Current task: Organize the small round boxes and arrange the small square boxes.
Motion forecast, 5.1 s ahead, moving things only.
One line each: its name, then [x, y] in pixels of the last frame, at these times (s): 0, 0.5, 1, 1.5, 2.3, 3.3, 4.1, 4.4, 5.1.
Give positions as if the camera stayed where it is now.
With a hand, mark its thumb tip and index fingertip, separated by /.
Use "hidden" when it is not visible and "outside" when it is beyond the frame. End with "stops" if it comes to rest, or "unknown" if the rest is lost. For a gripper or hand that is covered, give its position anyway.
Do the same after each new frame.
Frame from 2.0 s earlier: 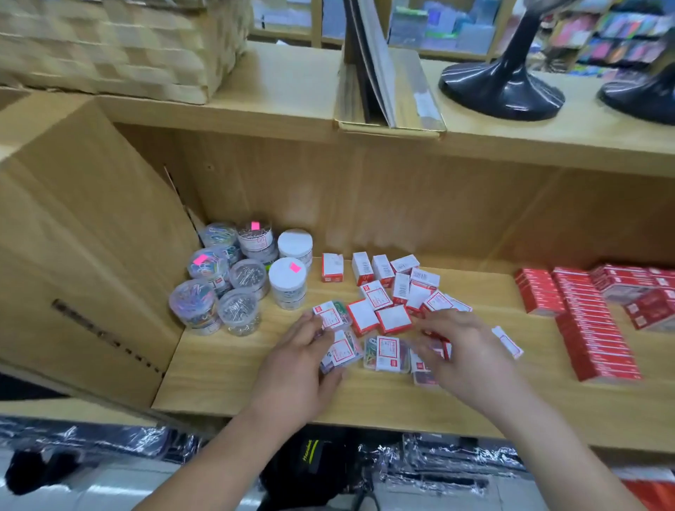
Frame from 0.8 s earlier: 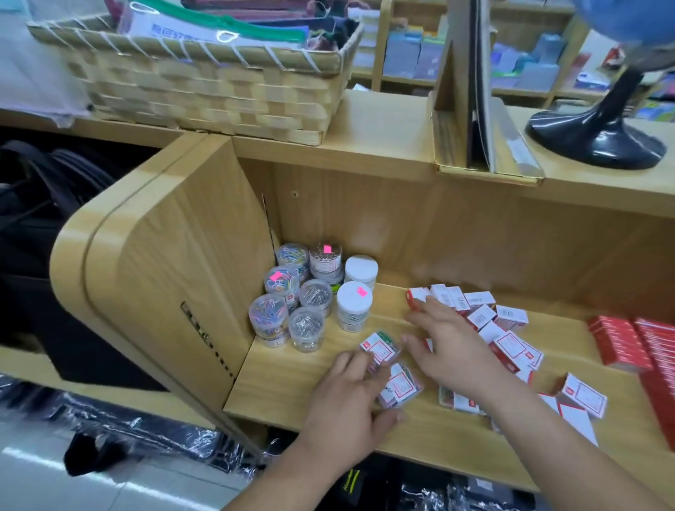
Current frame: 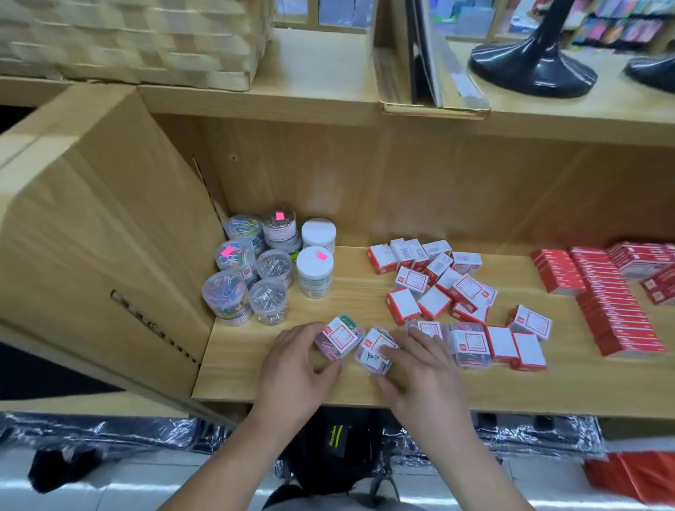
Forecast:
clear square box of colored clips: [339, 337] [372, 341] [376, 331] [381, 323] [378, 307] [377, 316] [375, 314] [360, 297] [356, 246]
clear square box of clips: [376, 351] [362, 362] [372, 348] [376, 340] hidden [373, 340] [369, 333] [357, 314] [354, 265]
clear square box of colored clips: [425, 332] [425, 332] [425, 332] [425, 332] [420, 337] [376, 390] [340, 387] [328, 364] [353, 301]
clear square box of pins: [469, 345] [469, 345] [467, 345] [478, 355] [376, 323] [329, 372] [342, 371] [330, 348] [351, 285]
left hand: [342, 363]/[329, 329] [374, 372]/[362, 336] [374, 361]/[372, 325] [385, 351]/[374, 312] [384, 348]/[379, 305] [333, 402]/[327, 358] [345, 402]/[330, 380] [345, 378]/[323, 359] [357, 309]/[350, 291]
right hand: [377, 384]/[382, 351] [403, 373]/[400, 352] [485, 383]/[461, 326] [473, 376]/[473, 336] [421, 375]/[426, 332] [386, 415]/[378, 365] [380, 351]/[378, 322] [364, 326]/[363, 303] [366, 281]/[365, 263]

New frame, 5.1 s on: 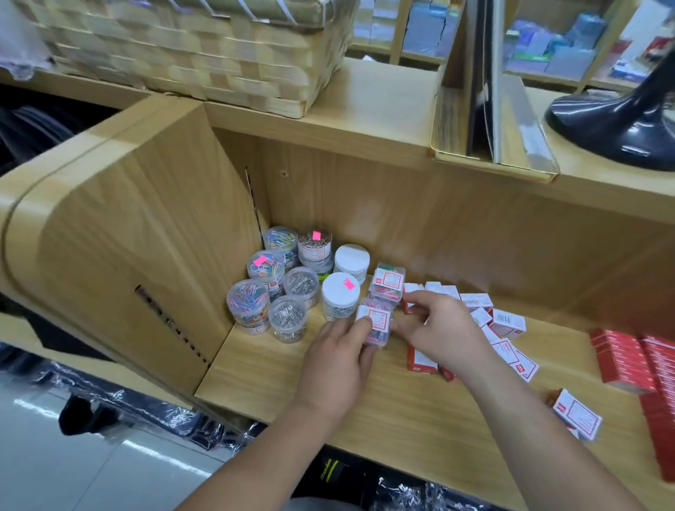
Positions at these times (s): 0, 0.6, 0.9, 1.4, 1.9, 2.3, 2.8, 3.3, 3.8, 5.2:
small red and white box: hidden hidden hidden hidden hidden hidden hidden [451, 349] [460, 365] [463, 383]
small red and white box: hidden hidden hidden hidden hidden hidden [461, 359] [471, 372] [489, 418] [489, 418]
small red and white box: [412, 293] [412, 293] [412, 293] [412, 293] [412, 293] [412, 293] [407, 290] [411, 307] [435, 329] hidden
small red and white box: [507, 322] [507, 322] [507, 322] [507, 322] [507, 322] [507, 322] [507, 322] [528, 328] [551, 335] hidden
left hand: [374, 349]/[371, 327] [368, 341]/[362, 337] [360, 337]/[358, 337] [358, 338]/[357, 334] [364, 335]/[355, 336] [353, 341]/[346, 334] [447, 359]/[448, 304] [469, 362]/[447, 321] [447, 404]/[437, 375] [465, 337]/[472, 321]
right hand: [389, 322]/[393, 302] [377, 348]/[383, 298] [366, 341]/[378, 309] [374, 342]/[375, 306] [380, 290]/[378, 287] [400, 302]/[396, 298] [493, 352]/[492, 345] [497, 326]/[478, 310] [471, 332]/[465, 308] [542, 342]/[534, 321]

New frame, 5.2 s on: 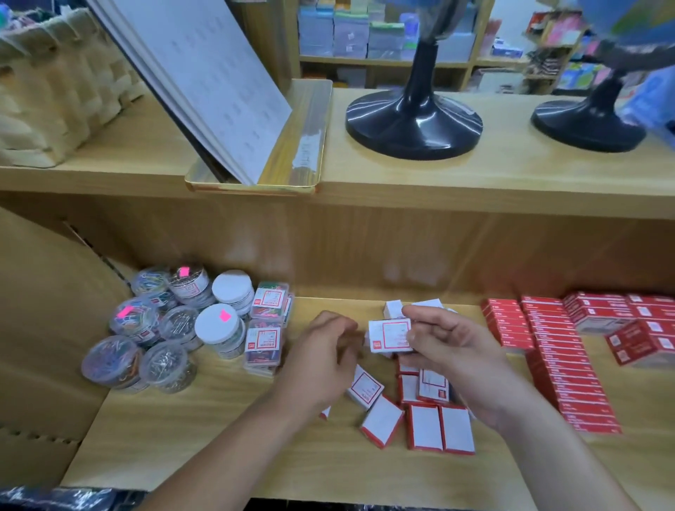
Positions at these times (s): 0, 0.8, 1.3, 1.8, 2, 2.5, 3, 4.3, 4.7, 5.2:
small red and white box: [394, 310] [367, 317] [327, 303] [316, 298] stops
small red and white box: [389, 336] [318, 342] [280, 348] [317, 338] [329, 321] [323, 311] [317, 308] stops
small red and white box: [325, 412] [325, 412] [325, 412] [325, 412] [320, 396] [302, 378] [307, 394] [319, 327] stops
left hand: [350, 343]/[358, 324] [323, 353]/[313, 331] [279, 365]/[262, 339] [303, 341]/[311, 298] [311, 386]/[304, 370] [297, 400]/[297, 374] [286, 415]/[294, 385] [294, 411]/[293, 391] [298, 410]/[297, 388] [363, 390]/[357, 352]
right hand: [411, 335]/[404, 314] [368, 328]/[368, 304] [331, 313]/[328, 290] [328, 351]/[323, 325] [337, 331]/[337, 312] [320, 317]/[324, 317] [323, 336]/[334, 322] [327, 338]/[333, 316] [312, 334]/[324, 329] [403, 386]/[403, 375]

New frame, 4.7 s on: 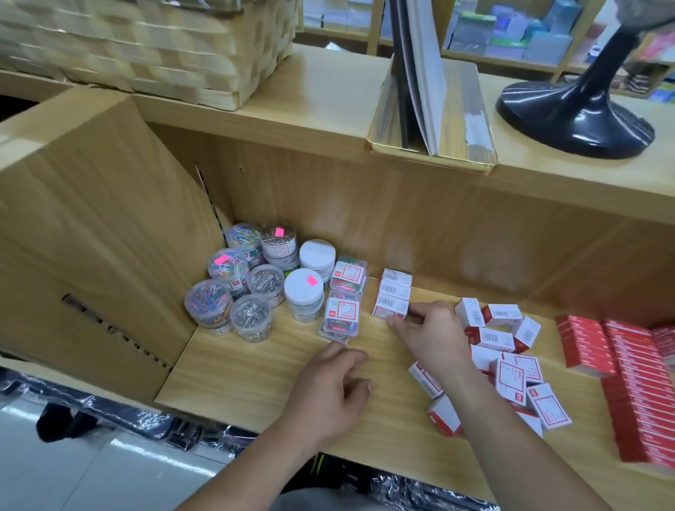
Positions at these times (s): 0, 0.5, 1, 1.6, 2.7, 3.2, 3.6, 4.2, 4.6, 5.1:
small red and white box: [425, 379] [429, 370] [397, 373] [365, 380] [376, 395] [389, 376] [385, 341] [383, 331] stops
small red and white box: [444, 415] [444, 415] [438, 407] [414, 389] [391, 372] [388, 358] [389, 326] [387, 316] stops
left hand: [371, 384]/[370, 363] [436, 378]/[429, 342] [398, 385]/[398, 365] [366, 394]/[374, 360] [365, 405]/[369, 377] [377, 386]/[373, 361] [357, 366]/[356, 350] [351, 363]/[346, 353] [405, 406]/[405, 394] [485, 460]/[492, 429]
right hand: [388, 315]/[396, 313] [481, 382]/[482, 373] [423, 416]/[444, 385] [414, 417]/[408, 371] [406, 397]/[405, 370] [387, 392]/[404, 352] [383, 354]/[395, 323] [380, 343]/[392, 313] [464, 387]/[465, 378] [505, 467]/[515, 438]

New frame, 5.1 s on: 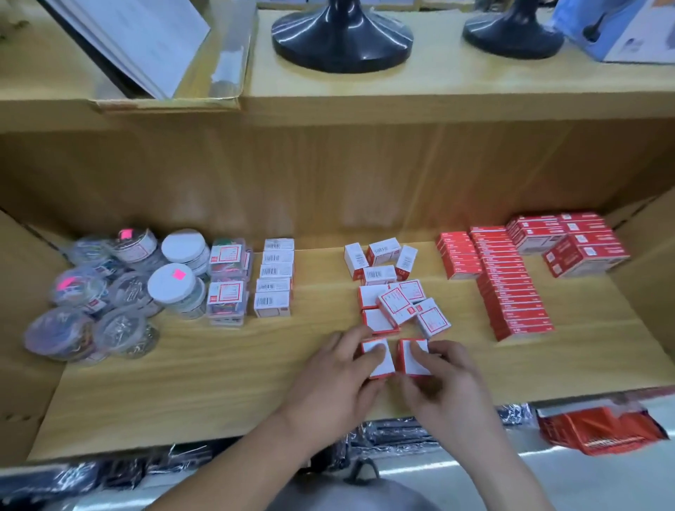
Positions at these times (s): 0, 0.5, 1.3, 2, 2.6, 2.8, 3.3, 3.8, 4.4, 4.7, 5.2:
small red and white box: [378, 357] [288, 367] [275, 345] [267, 362] [270, 366] [272, 364] [279, 337] [269, 332] stops
small red and white box: [415, 357] [324, 356] [332, 340] [331, 340] [315, 336] [302, 329] [282, 319] [270, 314] stops
small red and white box: [378, 320] [378, 320] [378, 320] [378, 320] [378, 320] [378, 320] [378, 320] [378, 320] [378, 320] [372, 321] [331, 370]
small red and white box: [397, 306] [397, 306] [397, 306] [397, 306] [397, 306] [397, 306] [397, 306] [397, 306] [397, 306] [396, 302] [370, 335]
left hand: [381, 382]/[382, 353] [301, 368]/[292, 361] [260, 355]/[256, 327] [261, 355]/[267, 329] [268, 380]/[270, 334] [265, 376]/[261, 348] [267, 353]/[262, 326] [263, 342]/[263, 317] [325, 339]/[329, 328] [391, 326]/[370, 302] [323, 383]/[332, 363]
right hand: [400, 381]/[406, 354] [332, 371]/[326, 351] [341, 353]/[347, 328] [338, 344]/[329, 311] [320, 357]/[320, 325] [313, 356]/[314, 320] [284, 353]/[284, 334] [269, 342]/[271, 292] [392, 317]/[389, 314] [385, 310]/[403, 302] [363, 361]/[367, 327]

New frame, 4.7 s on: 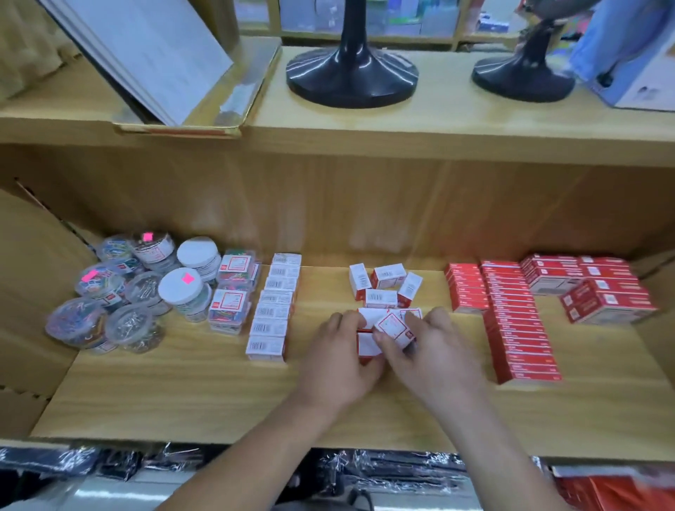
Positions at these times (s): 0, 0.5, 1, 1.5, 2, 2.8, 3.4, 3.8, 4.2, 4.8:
small red and white box: [368, 346] [319, 391] [313, 405] [259, 342] [257, 272] [279, 258] stops
small red and white box: [393, 330] [362, 361] [350, 369] [321, 313] [283, 251] [279, 245] stops
small red and white box: [429, 349] [429, 349] [429, 349] [429, 349] [429, 349] [429, 349] [429, 349] [422, 348] [409, 359] [394, 354]
small red and white box: [372, 317] [372, 317] [372, 317] [372, 317] [372, 317] [372, 317] [372, 317] [374, 320] [351, 355] [353, 375]
left hand: [384, 354]/[367, 326] [309, 403]/[318, 384] [321, 415]/[308, 391] [268, 354]/[261, 326] [242, 280]/[246, 264] [264, 260]/[258, 267] [264, 269]/[255, 264] [368, 317]/[364, 294] [344, 368]/[342, 350] [289, 384]/[273, 389]
right hand: [380, 337]/[401, 330] [353, 386]/[359, 352] [353, 388]/[357, 359] [326, 328]/[328, 308] [292, 261]/[301, 245] [285, 267]/[282, 265] [295, 279]/[293, 266] [428, 347]/[440, 339] [406, 386]/[412, 362] [386, 381]/[407, 341]

